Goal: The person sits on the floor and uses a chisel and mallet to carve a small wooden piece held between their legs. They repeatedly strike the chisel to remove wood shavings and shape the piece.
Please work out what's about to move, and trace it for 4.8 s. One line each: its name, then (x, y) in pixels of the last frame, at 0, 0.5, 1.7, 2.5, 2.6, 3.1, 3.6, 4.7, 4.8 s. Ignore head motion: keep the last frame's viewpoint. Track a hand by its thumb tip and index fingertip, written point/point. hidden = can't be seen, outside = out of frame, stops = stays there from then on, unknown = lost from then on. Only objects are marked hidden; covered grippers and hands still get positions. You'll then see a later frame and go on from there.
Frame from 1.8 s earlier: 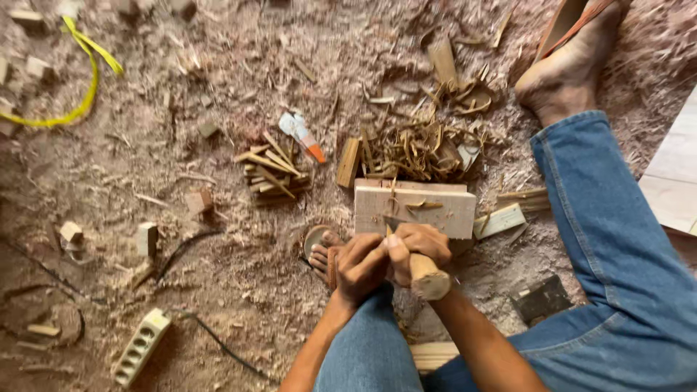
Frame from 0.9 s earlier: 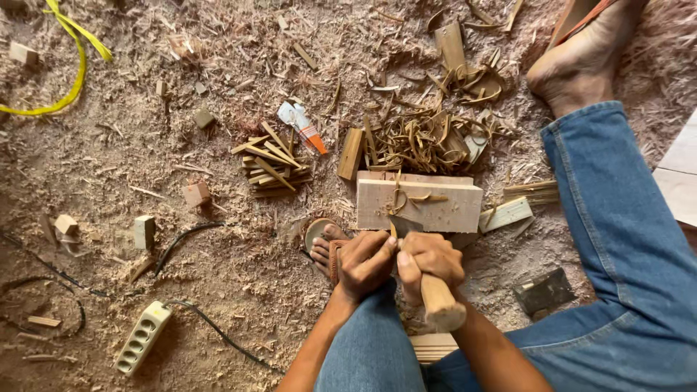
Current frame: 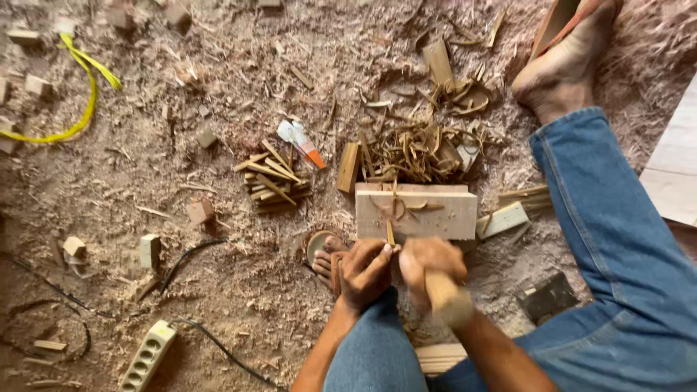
chisel with wooden handle: (435, 279) (426, 279) (418, 257) (424, 252) (423, 252) (467, 230) (463, 273) (444, 277) (443, 292)
small wooden peg: (366, 154) (366, 154) (366, 154) (377, 123) (379, 122) (369, 182) (387, 223) (390, 219) (390, 229)
left hand: (393, 248)/(391, 241) (396, 258)/(393, 247) (323, 198)/(318, 189) (365, 135)/(362, 138) (374, 134)/(369, 133) (354, 181)/(344, 167) (386, 239)/(374, 234) (397, 249)/(392, 243) (394, 245)/(390, 241)
right hand: (401, 260)/(410, 279) (399, 262)/(411, 280) (396, 236)/(407, 247) (396, 231)/(407, 247) (396, 232)/(407, 248) (452, 208)/(455, 220) (440, 253)/(452, 266) (411, 267)/(421, 273) (418, 264)/(430, 277)

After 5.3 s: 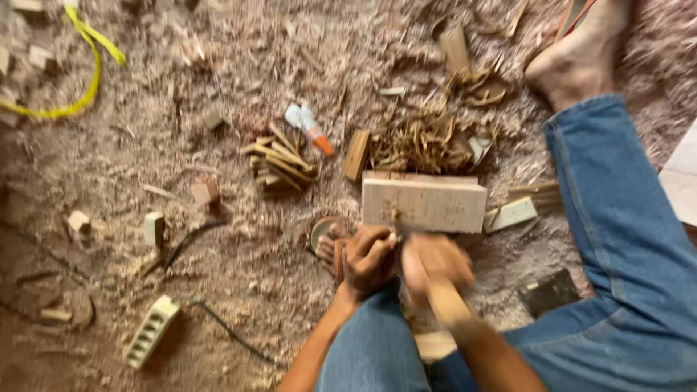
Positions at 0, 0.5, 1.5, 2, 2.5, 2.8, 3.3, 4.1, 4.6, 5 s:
chisel with wooden handle: (438, 290) (441, 218) (431, 253) (453, 245) (428, 257) (432, 276) (440, 301) (438, 285) (449, 305) (423, 258)
left hand: (397, 242)/(391, 240) (404, 244)/(396, 240) (403, 249)/(397, 243) (397, 246)/(394, 239) (393, 243)/(395, 237) (400, 245)/(397, 240) (394, 250)/(394, 245) (399, 244)/(393, 242) (399, 243)/(390, 247) (393, 230)/(388, 226)
right hand: (424, 249)/(427, 257) (413, 224)/(416, 231) (414, 237)/(419, 246) (433, 223)/(437, 234) (405, 234)/(411, 249) (414, 262)/(421, 272) (412, 282)/(423, 299) (412, 263)/(417, 278) (409, 264)/(421, 279) (403, 231)/(412, 244)

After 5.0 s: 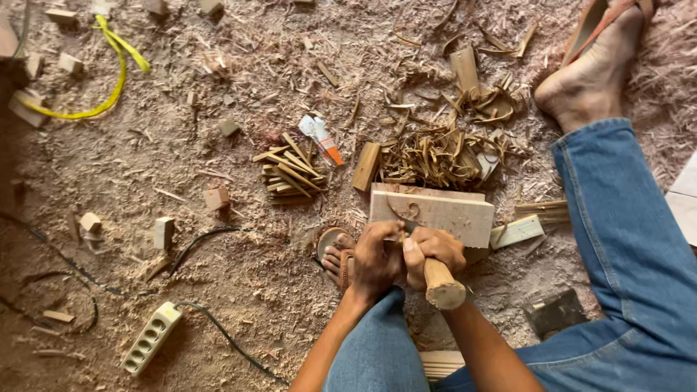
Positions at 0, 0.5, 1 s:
left hand: (400, 238)/(396, 234) (370, 199)/(371, 194) (444, 180)/(447, 154)

